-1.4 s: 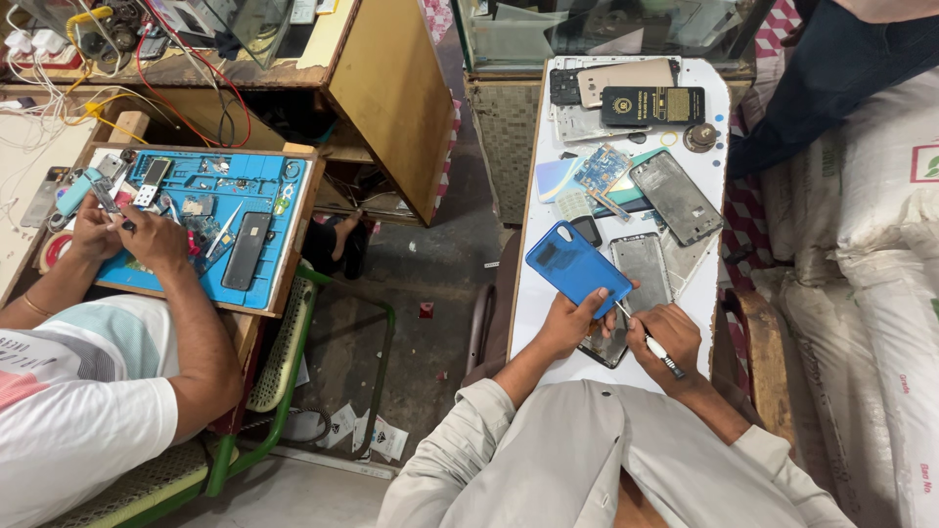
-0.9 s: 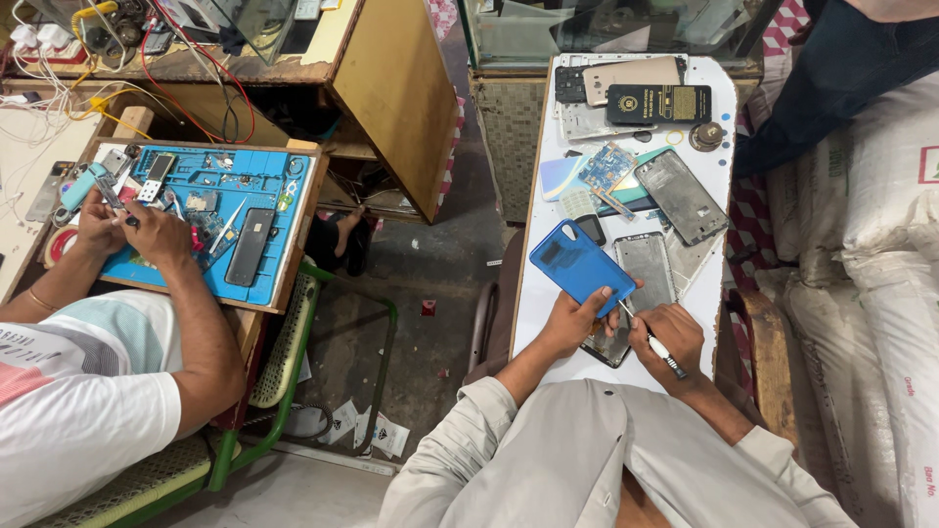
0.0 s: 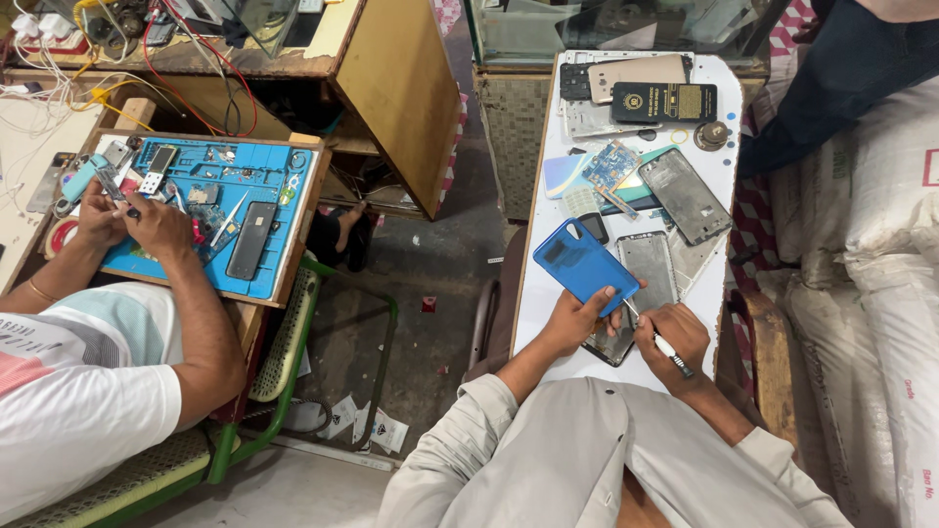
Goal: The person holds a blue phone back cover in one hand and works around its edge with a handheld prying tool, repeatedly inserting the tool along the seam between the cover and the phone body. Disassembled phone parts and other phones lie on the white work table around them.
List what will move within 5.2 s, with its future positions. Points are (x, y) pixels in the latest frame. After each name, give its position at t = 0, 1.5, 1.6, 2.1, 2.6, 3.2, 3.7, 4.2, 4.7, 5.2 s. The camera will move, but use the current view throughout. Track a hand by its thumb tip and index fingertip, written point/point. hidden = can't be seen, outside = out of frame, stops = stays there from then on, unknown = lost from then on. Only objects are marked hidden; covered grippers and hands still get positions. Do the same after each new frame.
white and black prying tool: (660, 343) (654, 348) (661, 340) (655, 343) (663, 339) (665, 337) (665, 337) (662, 340) (665, 344) (645, 356)
left hand: (614, 285)/(634, 285) (611, 285)/(630, 285) (611, 286)/(630, 285) (611, 285)/(632, 284) (614, 285)/(638, 284) (611, 286)/(633, 284) (613, 287)/(631, 282) (612, 290)/(623, 266) (611, 293)/(625, 277) (609, 291)/(625, 280)
right hand: (643, 316)/(646, 323) (637, 322)/(641, 330) (641, 314)/(644, 323) (639, 319)/(642, 325) (644, 316)/(646, 324) (646, 313)/(648, 321) (647, 313)/(649, 324) (654, 312)/(650, 315) (649, 318)/(650, 320) (624, 331)/(630, 333)

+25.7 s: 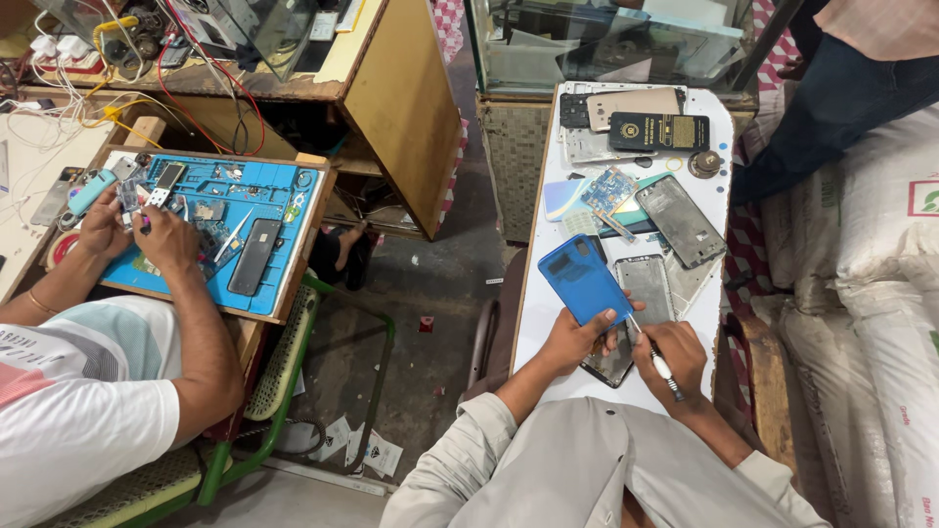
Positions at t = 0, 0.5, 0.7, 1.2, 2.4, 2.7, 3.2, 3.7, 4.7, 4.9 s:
blue phone back cover: (585, 285) (585, 287) (583, 287) (587, 285) (584, 286) (583, 288) (561, 287) (574, 286) stops
white and black prying tool: (657, 361) (653, 363) (649, 367) (652, 363) (651, 365) (645, 369) (634, 364) (647, 366) (643, 365) (637, 365)
left hand: (613, 308)/(627, 296) (620, 322)/(627, 295) (619, 320)/(627, 298) (618, 316)/(628, 298) (618, 314)/(627, 298) (614, 316)/(623, 300) (594, 315)/(602, 301) (603, 315)/(616, 302) stops
right hand: (638, 337)/(640, 336) (636, 337)/(638, 319) (629, 341)/(629, 322) (633, 338)/(636, 337) (631, 338)/(636, 344) (626, 344)/(630, 347) (616, 337)/(622, 341) (626, 340)/(630, 345) (623, 344)/(629, 343) (621, 344)/(626, 338)

